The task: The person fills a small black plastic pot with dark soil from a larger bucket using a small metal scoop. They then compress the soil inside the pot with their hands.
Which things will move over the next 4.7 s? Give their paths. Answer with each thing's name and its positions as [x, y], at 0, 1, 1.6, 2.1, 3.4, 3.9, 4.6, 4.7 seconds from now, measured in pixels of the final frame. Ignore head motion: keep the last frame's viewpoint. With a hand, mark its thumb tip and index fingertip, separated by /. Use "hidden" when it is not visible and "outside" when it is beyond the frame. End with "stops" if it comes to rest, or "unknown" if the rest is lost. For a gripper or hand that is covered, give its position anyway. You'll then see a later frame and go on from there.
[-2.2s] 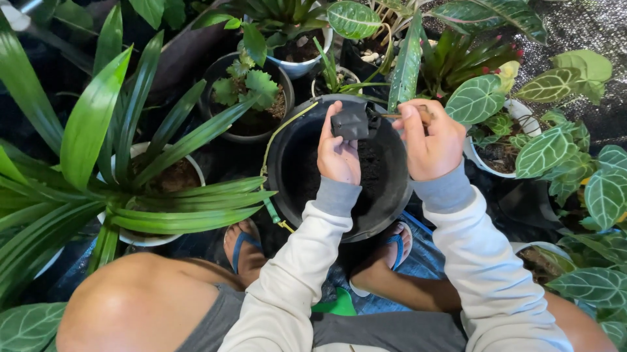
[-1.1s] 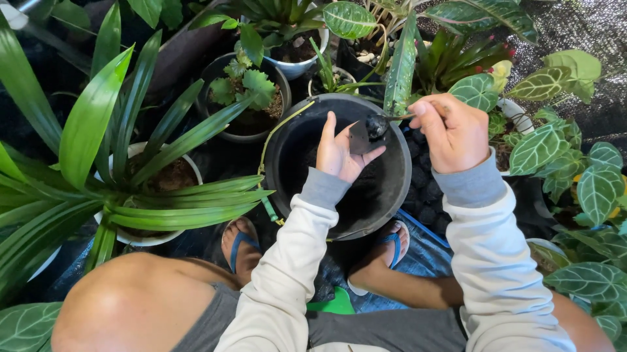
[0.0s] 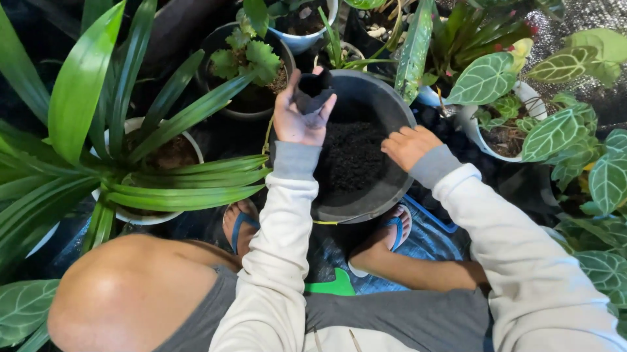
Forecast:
small black plastic pot: [312, 92] [307, 94] [325, 108] [341, 113] [362, 115] [358, 117] [362, 123] [362, 125]
small metal spoon: hidden [381, 129] [423, 94] [410, 107] [399, 111] [386, 115] [398, 110] [398, 118]
left hand: [285, 82]/[295, 69] [283, 87]/[297, 73] [298, 104]/[313, 84] [319, 109]/[329, 85] [329, 116]/[333, 88] [311, 103]/[337, 82] [342, 92]/[368, 101] [345, 95]/[370, 105]
right hand: [381, 147]/[386, 143] [403, 111]/[396, 118] [469, 64]/[451, 79] [444, 77]/[429, 94] [416, 106]/[410, 111] [399, 112]/[394, 117] [421, 108]/[416, 115] [414, 119]/[412, 122]

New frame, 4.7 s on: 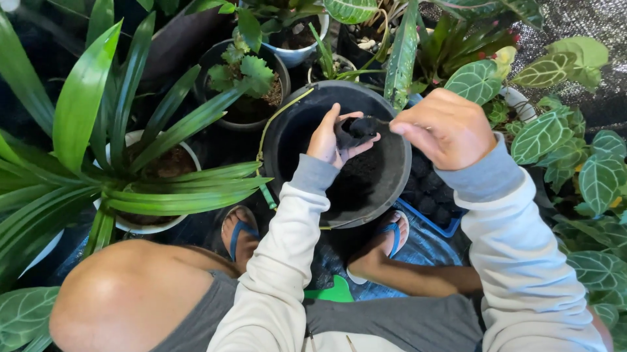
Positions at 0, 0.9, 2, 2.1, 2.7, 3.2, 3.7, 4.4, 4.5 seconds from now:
small black plastic pot: [354, 132] [358, 124] [315, 100] [315, 112] [312, 114] [306, 110] [319, 120] [340, 123] [345, 126]
small metal spoon: [382, 122] [402, 110] [376, 159] [375, 157] [372, 149] [369, 143] [391, 124] [397, 117] [394, 119]
left hand: [336, 103]/[361, 112] [312, 119]/[323, 99] [283, 98]/[296, 80] [276, 105]/[302, 83] [277, 104]/[308, 102] [271, 98]/[295, 93] [283, 106]/[305, 101] [312, 110]/[329, 100] [315, 111]/[333, 102]
right hand: [397, 123]/[396, 126] [430, 86]/[421, 100] [385, 152]/[384, 150] [378, 149]/[376, 143] [365, 160]/[369, 165] [382, 128]/[376, 135] [417, 97]/[408, 110] [424, 92]/[412, 109] [412, 96]/[403, 113]

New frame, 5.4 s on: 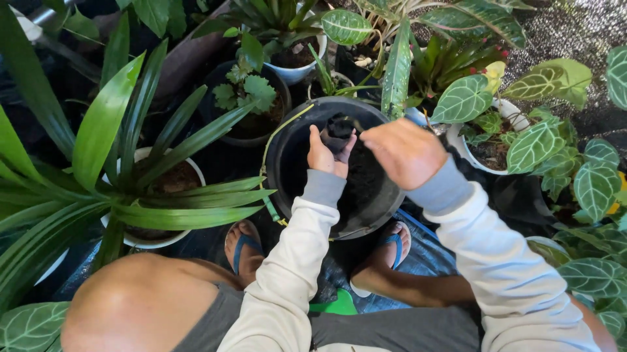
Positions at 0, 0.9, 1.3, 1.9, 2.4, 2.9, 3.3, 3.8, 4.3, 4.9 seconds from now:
small black plastic pot: [337, 133] [338, 134] [333, 131] [338, 133] [339, 134] [342, 137] [341, 144] [318, 132] [314, 129] [300, 123]
small metal spoon: [358, 129] [357, 127] [358, 123] [375, 125] [374, 126] [375, 124] [369, 140] [374, 120] [367, 152] [362, 170]
left hand: [312, 122]/[328, 126] [315, 120]/[328, 122] [307, 120]/[323, 114] [308, 132]/[324, 109] [294, 133]/[323, 110] [316, 111]/[340, 115] [315, 114]/[345, 122] [305, 117]/[318, 117] [295, 116]/[301, 125] [283, 121]/[294, 117]
right hand: [366, 142]/[362, 137] [369, 138]/[365, 137] [370, 137]/[365, 136] [395, 121]/[388, 121] [393, 122]/[385, 123] [400, 126]/[388, 125] [387, 145]/[380, 144] [398, 135]/[385, 129] [364, 169]/[373, 172] [363, 164]/[363, 168]

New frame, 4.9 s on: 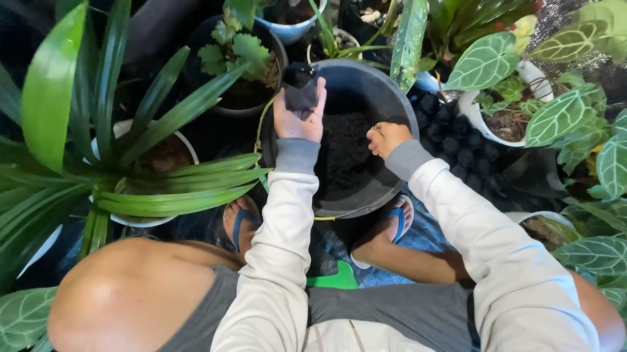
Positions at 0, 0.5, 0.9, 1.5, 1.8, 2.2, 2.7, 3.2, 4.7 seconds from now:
small black plastic pot: [300, 87] [306, 89] [328, 100] [342, 94] [336, 90] [337, 92] [341, 95] [346, 95] [324, 96]
small metal spoon: [368, 140] [380, 113] [403, 86] [372, 84] [365, 83] [402, 70] [389, 83] [384, 85] [381, 135]
left hand: [280, 85]/[293, 80] [280, 80]/[293, 82] [303, 87]/[317, 79] [317, 94]/[325, 79] [310, 92]/[317, 77] [309, 92]/[320, 78] [314, 89]/[330, 75] [318, 88]/[334, 75] [298, 86]/[309, 75]
right hand: [369, 134]/[369, 137] [405, 93]/[395, 98] [439, 59]/[427, 66] [378, 103]/[373, 97] [371, 108]/[363, 95] [434, 73]/[419, 73] [413, 81]/[402, 89] [403, 95]/[394, 93] [382, 126]/[390, 129]

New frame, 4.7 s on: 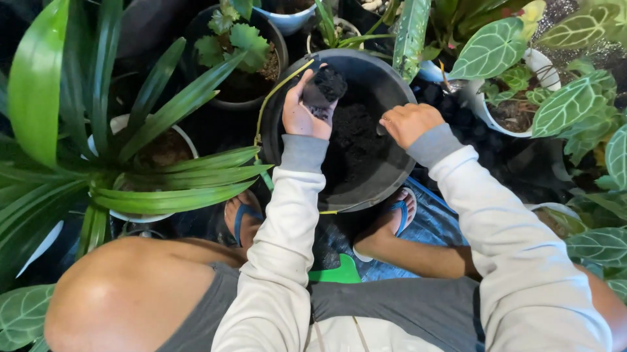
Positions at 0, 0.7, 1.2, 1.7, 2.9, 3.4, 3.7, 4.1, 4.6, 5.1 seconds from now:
small black plastic pot: [324, 88] [318, 80] [325, 84] [346, 84] [336, 88] [328, 84] [321, 83] [320, 78] [318, 79] [333, 88]
small metal spoon: [382, 128] [373, 129] [411, 79] [385, 71] [392, 70] [377, 93] [383, 93] [391, 92] [401, 91] [428, 68]
left hand: [297, 78]/[308, 66] [294, 77]/[307, 72] [302, 80]/[312, 80] [324, 78]/[334, 80] [312, 86]/[326, 67] [306, 87]/[316, 68] [300, 85]/[312, 65] [298, 79]/[311, 60] [299, 79]/[315, 64] [311, 87]/[322, 72]
right hand: [383, 119]/[391, 122] [375, 123]/[373, 130] [449, 44]/[435, 60] [392, 82]/[388, 83] [427, 72]/[418, 71] [382, 103]/[380, 93] [367, 134]/[373, 138] [373, 124]/[372, 132] [424, 63]/[417, 74] [465, 38]/[451, 54]

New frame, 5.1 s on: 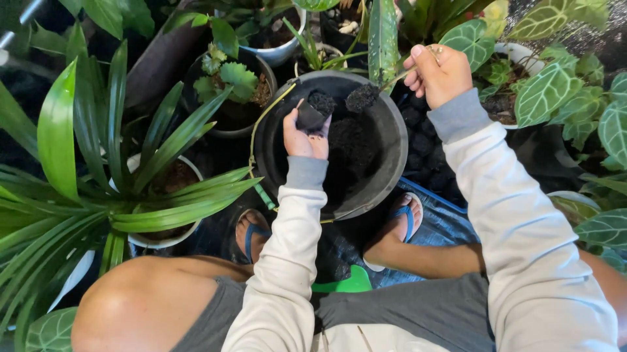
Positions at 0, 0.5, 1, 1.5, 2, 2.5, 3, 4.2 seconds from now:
small black plastic pot: [315, 110] [320, 104] [312, 108] [316, 114] [308, 107] [319, 110] [350, 95] [332, 99]
small metal spoon: [391, 82] [331, 102] [351, 88] [360, 86] [350, 104] [342, 120] [335, 134] [335, 134]
left hand: [293, 112]/[302, 98] [299, 105]/[305, 97] [288, 106]/[295, 93] [291, 107]/[302, 91] [283, 106]/[292, 89] [295, 111]/[305, 93] [310, 113]/[291, 99] [292, 114]/[312, 106]
right hand: [420, 51]/[410, 66] [331, 134]/[329, 124] [388, 72]/[377, 79] [400, 63]/[389, 72] [363, 150]/[365, 155] [332, 131]/[340, 93] [340, 120]/[364, 60] [319, 121]/[351, 46]

